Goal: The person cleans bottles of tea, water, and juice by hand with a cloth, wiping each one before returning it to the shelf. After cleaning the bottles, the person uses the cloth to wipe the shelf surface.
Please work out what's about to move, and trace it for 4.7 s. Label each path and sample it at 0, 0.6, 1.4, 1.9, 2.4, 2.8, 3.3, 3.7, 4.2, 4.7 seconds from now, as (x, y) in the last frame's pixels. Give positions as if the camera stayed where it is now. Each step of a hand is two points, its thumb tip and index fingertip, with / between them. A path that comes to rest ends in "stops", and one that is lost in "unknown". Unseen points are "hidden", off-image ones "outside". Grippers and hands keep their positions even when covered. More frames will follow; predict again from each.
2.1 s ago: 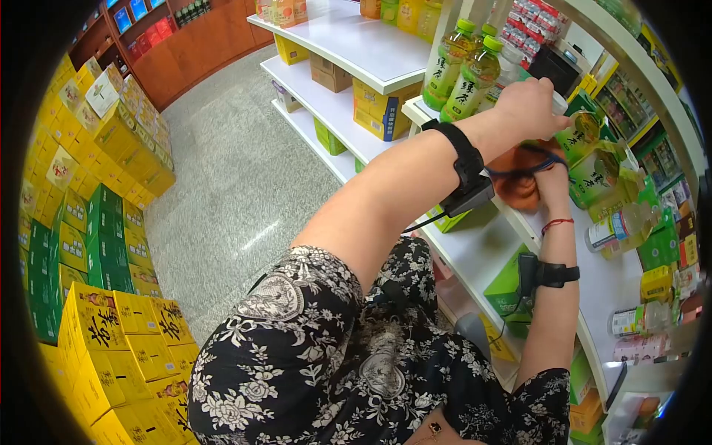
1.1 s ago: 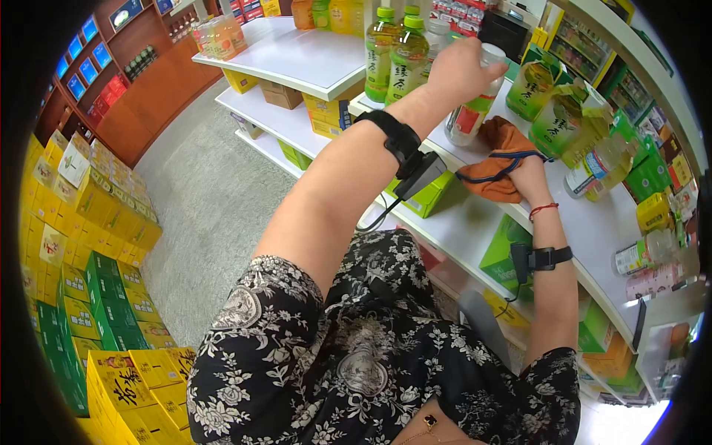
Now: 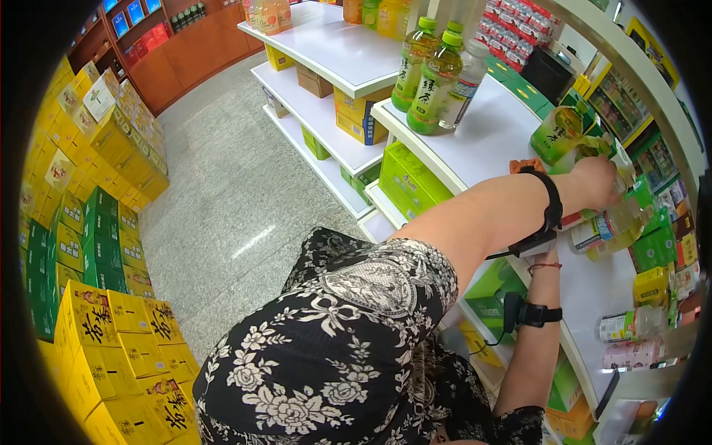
orange cloth with blue trim: (525, 167) (522, 202) stops
pale juice bottle with red and white label: (581, 214) (588, 208) (582, 198) stops
black smartphone: (607, 394) (607, 394) (608, 389) (608, 390) (590, 374) (565, 351) (283, 93) (314, 62) (326, 59) (336, 55)
left hand: (615, 201)/(604, 176) (609, 203)/(597, 171) (461, 155)/(455, 134) (404, 160)/(393, 144) (381, 160)/(375, 144) (333, 149)/(331, 136) (270, 161)/(269, 150) (241, 176)/(239, 167) (234, 160)/(232, 153) (242, 140)/(241, 132)
right hand: (541, 213)/(536, 203) (544, 263)/(562, 239) (612, 379)/(623, 381) (612, 364)/(621, 364) (602, 383)/(610, 383) (564, 382)/(579, 366) (329, 118)/(350, 94) (333, 75)/(355, 76) (342, 73)/(361, 74) (345, 70)/(367, 69)

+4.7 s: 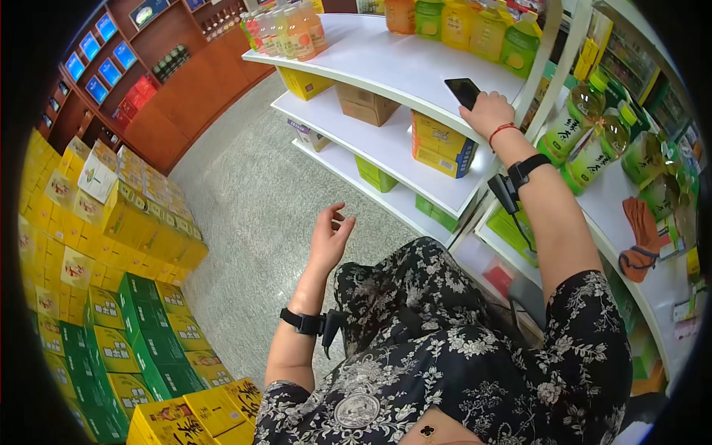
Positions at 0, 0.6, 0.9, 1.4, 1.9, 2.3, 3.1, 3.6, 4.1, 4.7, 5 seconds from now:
orange cloth with blue trim: (640, 239) (640, 239) (640, 239) (629, 227) (630, 178) (593, 197) (639, 210) (622, 222) (615, 221) (619, 220) (616, 226)
green tea bottle: (596, 151) (596, 151) (596, 151) (596, 151) (589, 152) (584, 155) (620, 190) (617, 183) stops
left hand: (353, 219)/(342, 206) (398, 198)/(389, 178) (492, 176)/(483, 150) (603, 127)/(589, 94) (632, 124)/(619, 97) (631, 124)/(620, 101) (664, 166)/(647, 137) (662, 166)/(648, 135) (662, 165)/(646, 135) (656, 162)/(643, 139) (649, 163)/(636, 135)
right hand: (465, 110)/(484, 105) (519, 121)/(530, 110) (643, 219)/(650, 209) (632, 229)/(646, 213) (656, 167)/(661, 156) (608, 173)/(618, 156) (664, 187)/(667, 172) (649, 193)/(649, 181) (643, 196)/(641, 180) (648, 187)/(650, 170) (635, 208)/(638, 191)

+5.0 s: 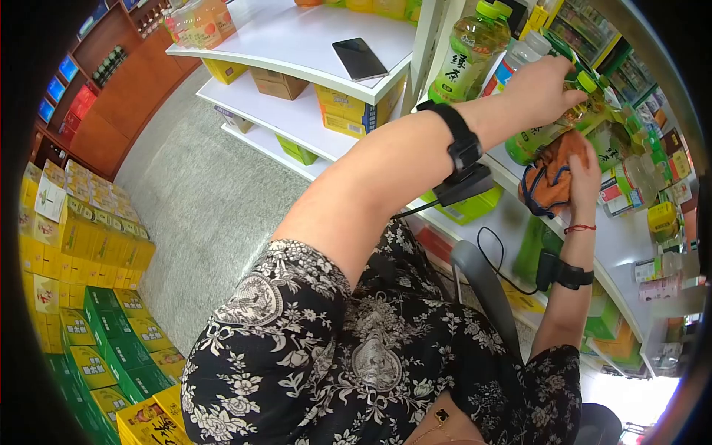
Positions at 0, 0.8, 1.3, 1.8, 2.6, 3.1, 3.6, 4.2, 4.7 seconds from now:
orange cloth with blue trim: (552, 175) (531, 166) (534, 122) (510, 154) (508, 144) (525, 124) (528, 124) (517, 130) (508, 149)
green tea bottle: (545, 130) (568, 104) (564, 103) (561, 101) (559, 104) (559, 105) (545, 122) (548, 112) (579, 141)
left hand: (582, 101)/(565, 74) (530, 173)/(526, 153) (548, 97)/(519, 59) (517, 142)/(512, 114) (519, 141)/(520, 112) (538, 119)/(536, 88) (547, 103)/(545, 81) (530, 115)/(532, 93) (492, 139)/(504, 125)
right hand: (572, 155)/(576, 137) (573, 161)/(567, 141) (583, 98)/(581, 84) (578, 100)/(578, 89) (578, 110)/(578, 97) (578, 98)/(571, 84) (568, 98)/(566, 81) (562, 96)/(571, 83) (596, 118)/(608, 117)

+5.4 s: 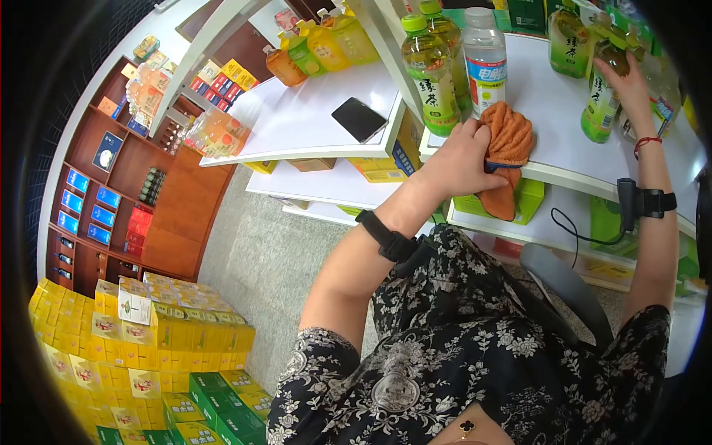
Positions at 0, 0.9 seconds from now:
left hand: (495, 176)/(485, 140) (486, 164)/(476, 136)
right hand: (599, 60)/(617, 51) (492, 67)/(495, 40)

